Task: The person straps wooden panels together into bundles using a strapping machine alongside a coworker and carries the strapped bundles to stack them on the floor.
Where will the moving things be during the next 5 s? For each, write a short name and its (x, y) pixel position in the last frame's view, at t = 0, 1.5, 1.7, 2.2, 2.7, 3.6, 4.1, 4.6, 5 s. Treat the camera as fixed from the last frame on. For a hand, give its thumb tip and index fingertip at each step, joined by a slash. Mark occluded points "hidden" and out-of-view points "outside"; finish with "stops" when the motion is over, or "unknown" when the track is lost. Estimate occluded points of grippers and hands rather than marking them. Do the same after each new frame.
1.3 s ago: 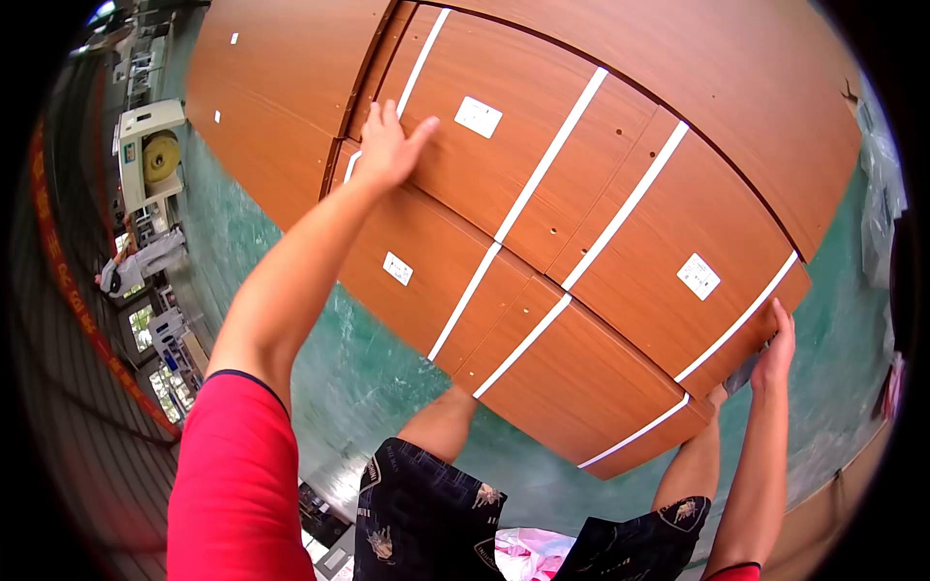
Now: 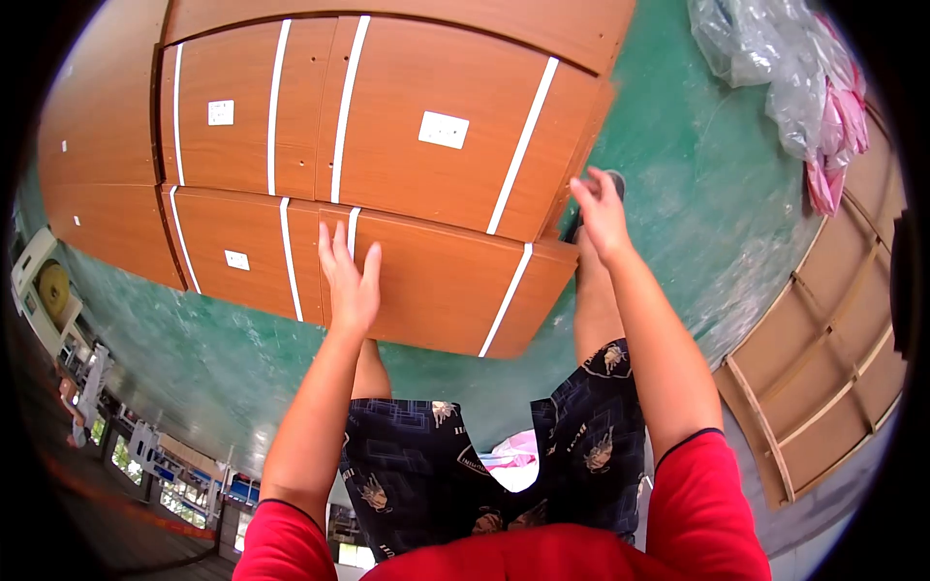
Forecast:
left hand: (375, 249)/(339, 223) (228, 503)/(232, 500) (211, 485)/(216, 482) (121, 432)/(124, 429) (118, 406)/(121, 402) (81, 405)/(82, 403) (102, 398)/(104, 396) stops
right hand: (572, 183)/(587, 172) (139, 421)/(143, 418) (92, 427)/(94, 423) (82, 374)/(83, 373) (61, 350)/(63, 349) (63, 354)/(64, 351) (65, 364)/(66, 362) (75, 372)/(75, 368) (76, 374)/(76, 370)

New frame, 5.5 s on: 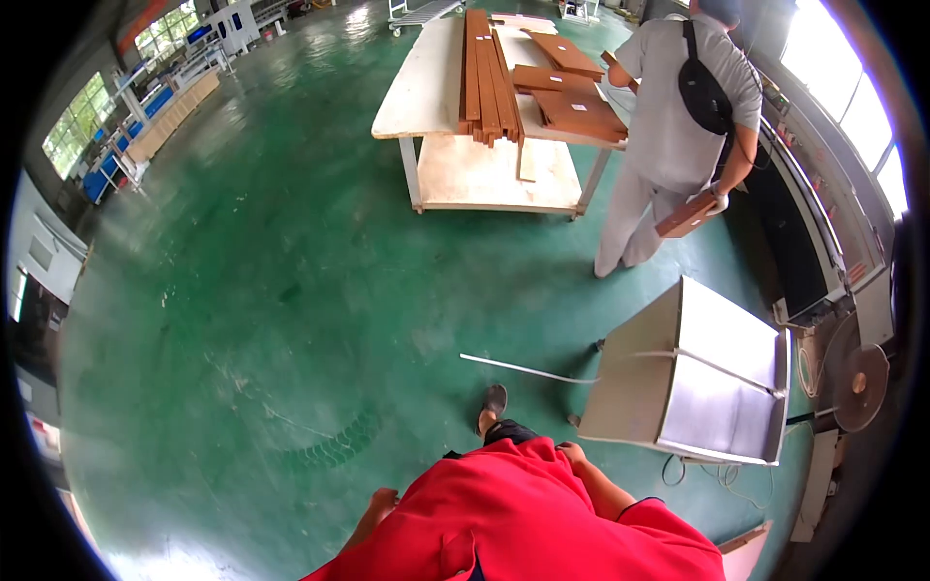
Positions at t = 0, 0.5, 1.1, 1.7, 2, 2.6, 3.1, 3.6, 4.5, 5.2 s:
left hand: (399, 491)/(397, 492) (410, 356)/(410, 361) (433, 228)/(431, 234) (433, 229)/(430, 236) (456, 209)/(454, 215) (499, 199)/(495, 204) (512, 197)/(508, 202) (522, 190)/(517, 195) (535, 206)/(530, 209) (650, 343)/(638, 351)
right hand: (553, 448)/(554, 449) (582, 353)/(580, 355) (560, 293)/(560, 297) (572, 249)/(572, 254) (584, 230)/(583, 235) (609, 279)/(607, 282) (616, 261)/(615, 264) (624, 248)/(622, 252) (563, 322)/(560, 325) (635, 401)/(632, 401)

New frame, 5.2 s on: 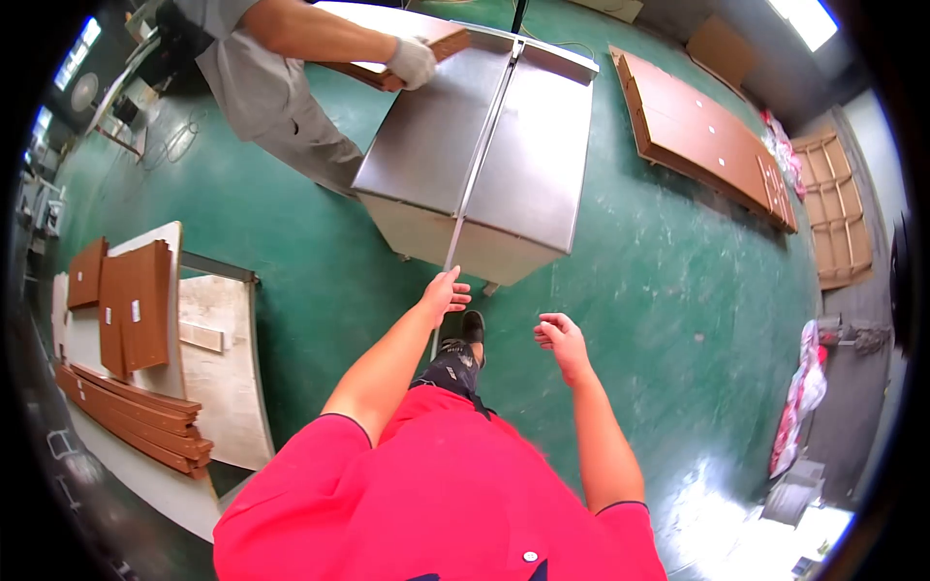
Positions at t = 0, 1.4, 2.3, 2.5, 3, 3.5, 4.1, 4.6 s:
white plastic strap: (452, 247) (431, 262) (456, 162) (498, 123) (532, 55) (485, 63) (440, 85) (452, 97)
left hand: (453, 270)/(456, 277) (432, 234)/(435, 230) (451, 228)/(441, 207) (458, 228)/(446, 206) (454, 245)/(433, 238) (441, 234)/(433, 241) (457, 232)/(449, 246) (471, 230)/(462, 247)
right hand: (545, 324)/(540, 320) (462, 213)/(431, 197) (475, 91)/(478, 90) (540, 23)/(541, 23) outside outside/(538, 5) (517, 36)/(517, 35) (516, 37)/(517, 35)

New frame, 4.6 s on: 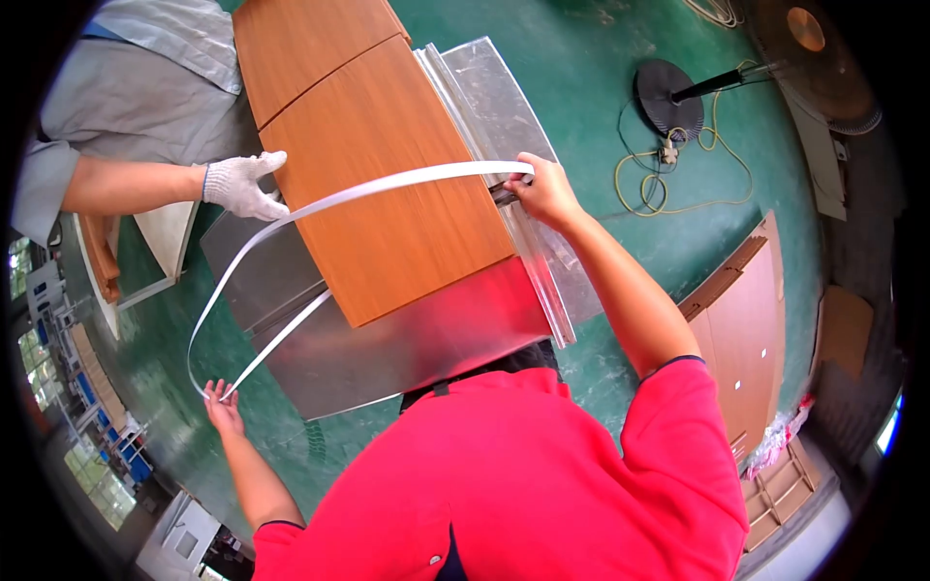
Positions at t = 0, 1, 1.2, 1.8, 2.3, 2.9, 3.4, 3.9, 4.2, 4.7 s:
stack of brown wooden panels: (363, 116) (363, 116) (363, 116) (363, 116) (363, 116) (363, 116) (363, 116) (363, 116) (363, 116) (403, 243)
white plastic strap: (356, 190) (354, 130) (409, 239) (396, 249) (396, 249) (396, 249) (396, 249) (396, 249) (396, 249) (463, 385)
left hand: (206, 388)/(210, 380) (304, 402)/(306, 395) (312, 407)/(315, 400) (320, 375)/(327, 365) (352, 315)/(343, 306) (355, 312)/(348, 302) (355, 312)/(350, 302) (341, 311)/(345, 299) (350, 323)/(337, 317) (419, 419)/(406, 409)
right hand: (510, 184)/(518, 180) (509, 192)/(509, 182) (509, 191)/(507, 180) (537, 202)/(533, 195) (534, 288)/(539, 264) (526, 297)/(534, 271) (520, 300)/(531, 272) (503, 271)/(521, 236) (484, 287)/(506, 258) (528, 405)/(550, 378)

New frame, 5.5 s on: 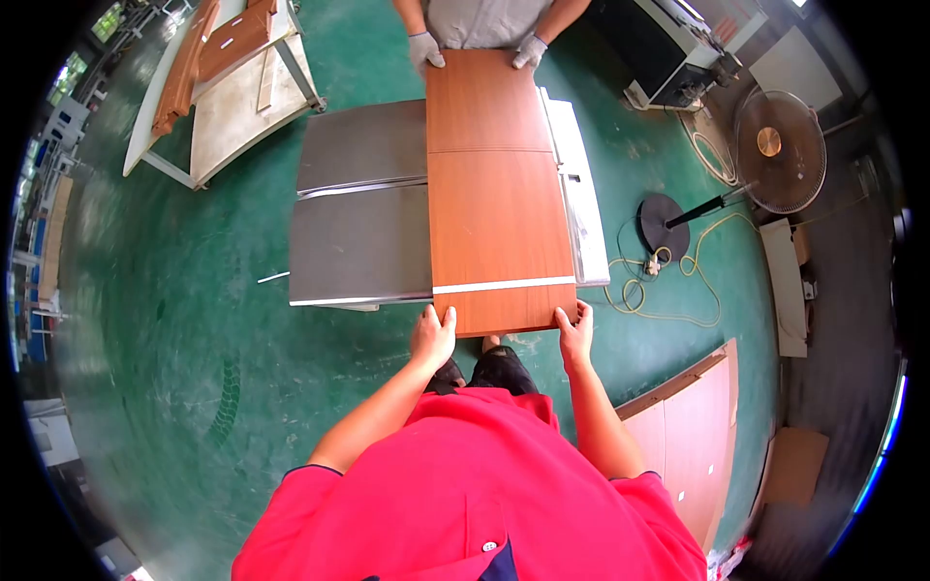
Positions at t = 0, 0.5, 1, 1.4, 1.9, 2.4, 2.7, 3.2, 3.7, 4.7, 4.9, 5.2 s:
white plastic strap: (341, 189) (341, 189) (342, 194) (318, 176) (400, 53) (501, 234) (462, 238) (522, 204) (540, 204) (449, 177) (450, 171) (467, 163)
left hand: (451, 310)/(434, 312) (413, 276)/(414, 281) (303, 194)/(295, 212) (281, 174)/(279, 175) (393, 164)/(397, 159) (396, 244)/(396, 242) (369, 239)/(365, 244) (278, 216)/(273, 216) (254, 188)/(256, 183) (229, 202)/(231, 193) (231, 203)/(234, 196) (273, 221)/(272, 221)
right hand: (559, 310)/(573, 301) (560, 310)/(562, 309) (560, 307)/(561, 306) (560, 308)/(563, 307) (542, 207)/(540, 171) (538, 223)/(529, 212) (545, 244)/(553, 243) (733, 204)/(730, 206) (737, 218)/(729, 232) (581, 166)/(581, 167) stops

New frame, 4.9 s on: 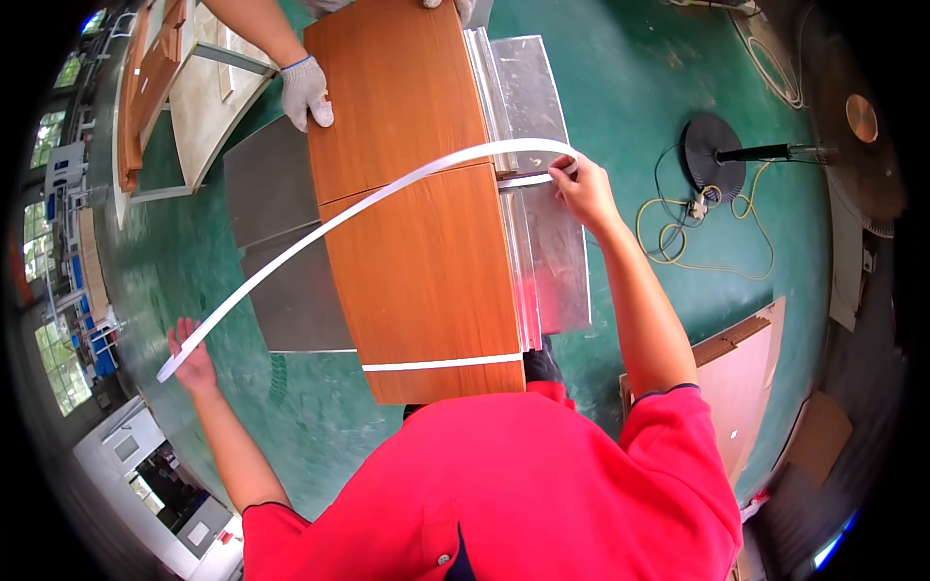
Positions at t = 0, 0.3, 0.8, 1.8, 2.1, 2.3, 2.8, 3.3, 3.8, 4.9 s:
stack of brown wooden panels: (414, 200) (414, 200) (414, 200) (411, 205) (420, 201) (418, 202) (417, 202) (417, 204) (427, 262) (432, 270)
white plastic strap: (443, 363) (443, 363) (443, 363) (443, 363) (443, 363) (443, 363) (443, 363) (440, 360) (446, 409) (449, 411)
white plastic strap: (363, 203) (368, 208) (416, 265) (397, 202) (397, 202) (397, 202) (397, 202) (394, 204) (403, 272) (410, 281)
left hand: (172, 342)/(173, 325) (211, 330)/(214, 319) (340, 325)/(342, 316) (359, 334)/(357, 324) (362, 359)/(362, 343) (367, 364)/(367, 346) (366, 364)/(369, 347) (364, 366)/(369, 350) (379, 408)/(381, 392) (386, 415)/(389, 396)
right hand: (553, 171)/(556, 171) (550, 174)/(553, 172) (533, 176)/(537, 172) (560, 297)/(560, 293) (516, 365)/(527, 345) (499, 367)/(517, 339) (498, 365)/(507, 343) (497, 369)/(503, 349) (497, 421)/(502, 401) (504, 428)/(509, 405)

